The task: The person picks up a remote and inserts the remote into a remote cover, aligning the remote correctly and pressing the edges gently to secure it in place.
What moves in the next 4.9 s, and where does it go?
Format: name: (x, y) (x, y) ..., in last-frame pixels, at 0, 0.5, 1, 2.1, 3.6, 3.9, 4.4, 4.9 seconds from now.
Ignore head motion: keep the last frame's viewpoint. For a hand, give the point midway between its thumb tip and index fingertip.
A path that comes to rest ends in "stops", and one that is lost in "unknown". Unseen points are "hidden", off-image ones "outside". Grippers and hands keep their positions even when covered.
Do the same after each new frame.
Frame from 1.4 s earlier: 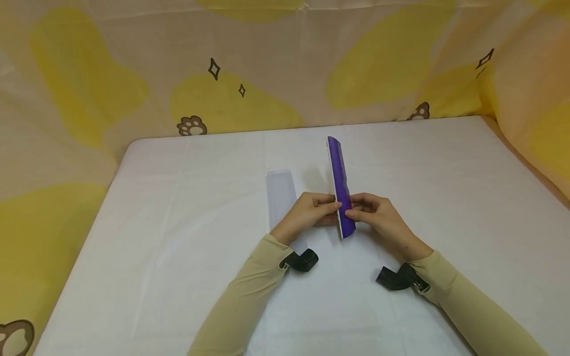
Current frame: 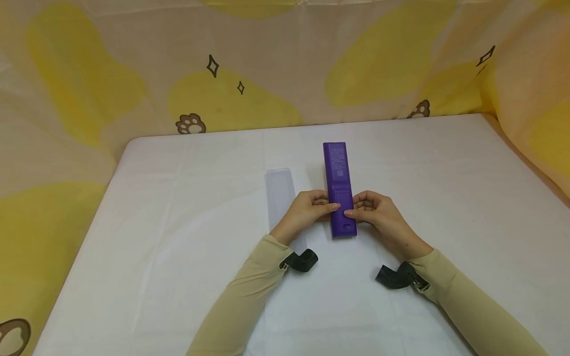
translucent silicone remote cover: (282, 204) (282, 204) (282, 204) (282, 204) (282, 204) (282, 204) (283, 215) (286, 216)
left hand: (335, 204) (332, 206) (331, 206) (328, 206) (262, 207) (263, 213) (271, 218) (274, 218)
right hand: (345, 209) (346, 212) (345, 212) (347, 212) (307, 211) (296, 216) stops

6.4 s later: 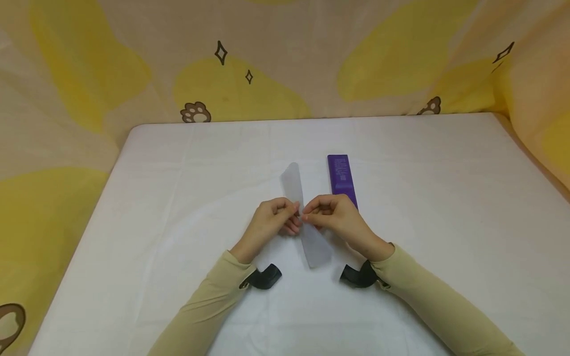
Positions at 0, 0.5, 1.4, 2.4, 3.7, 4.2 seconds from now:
translucent silicone remote cover: (302, 215) (298, 216) (299, 211) (291, 208) stops
right hand: (300, 218) (302, 213) (308, 209) (315, 201) (346, 206) (344, 211)

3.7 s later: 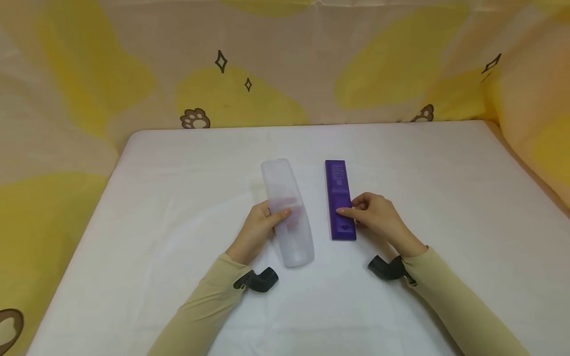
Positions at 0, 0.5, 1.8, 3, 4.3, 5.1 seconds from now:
white and purple remote control: (340, 199) (334, 198) (334, 186) (333, 203) (324, 218) (323, 220)
translucent silicone remote cover: (288, 212) (289, 212) (286, 210) (281, 206) (263, 172) (267, 171)
left hand: (289, 208) (289, 208) (286, 206) (281, 202) (262, 170) (269, 168)
right hand: (343, 210) (341, 215) (337, 202) (332, 211) (324, 221) (323, 221)

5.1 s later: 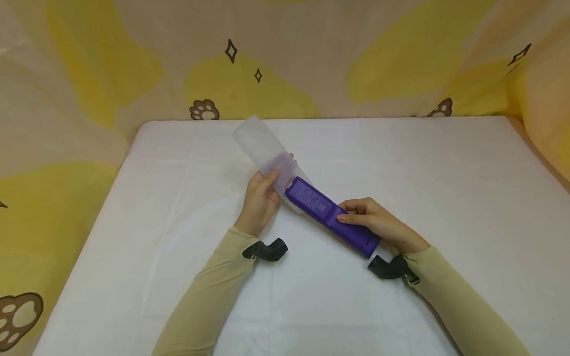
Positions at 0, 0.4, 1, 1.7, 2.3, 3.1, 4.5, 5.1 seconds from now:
translucent silicone remote cover: (275, 165) (276, 164) (280, 163) (281, 164) (283, 164) (286, 166) (282, 173) (285, 172)
left hand: (277, 163) (280, 162) (286, 164) (290, 168) (293, 169) (297, 171) stops

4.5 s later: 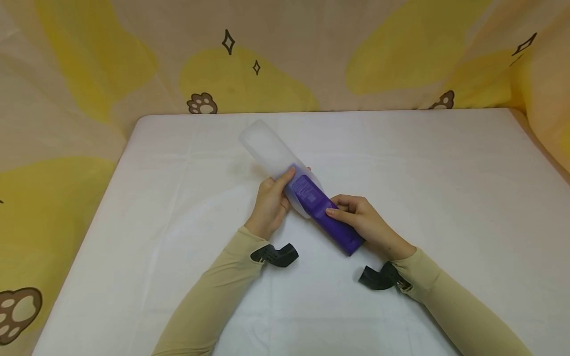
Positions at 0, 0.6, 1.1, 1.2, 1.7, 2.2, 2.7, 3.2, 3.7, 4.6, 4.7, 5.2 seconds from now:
white and purple remote control: (324, 210) (324, 209) (323, 208) (323, 208) (322, 208) (313, 203) (307, 199) (309, 200) stops
left hand: (293, 168) (295, 169) (299, 170) (299, 170) (299, 171) (288, 164) (280, 161) (285, 163) (287, 163) (293, 167) stops

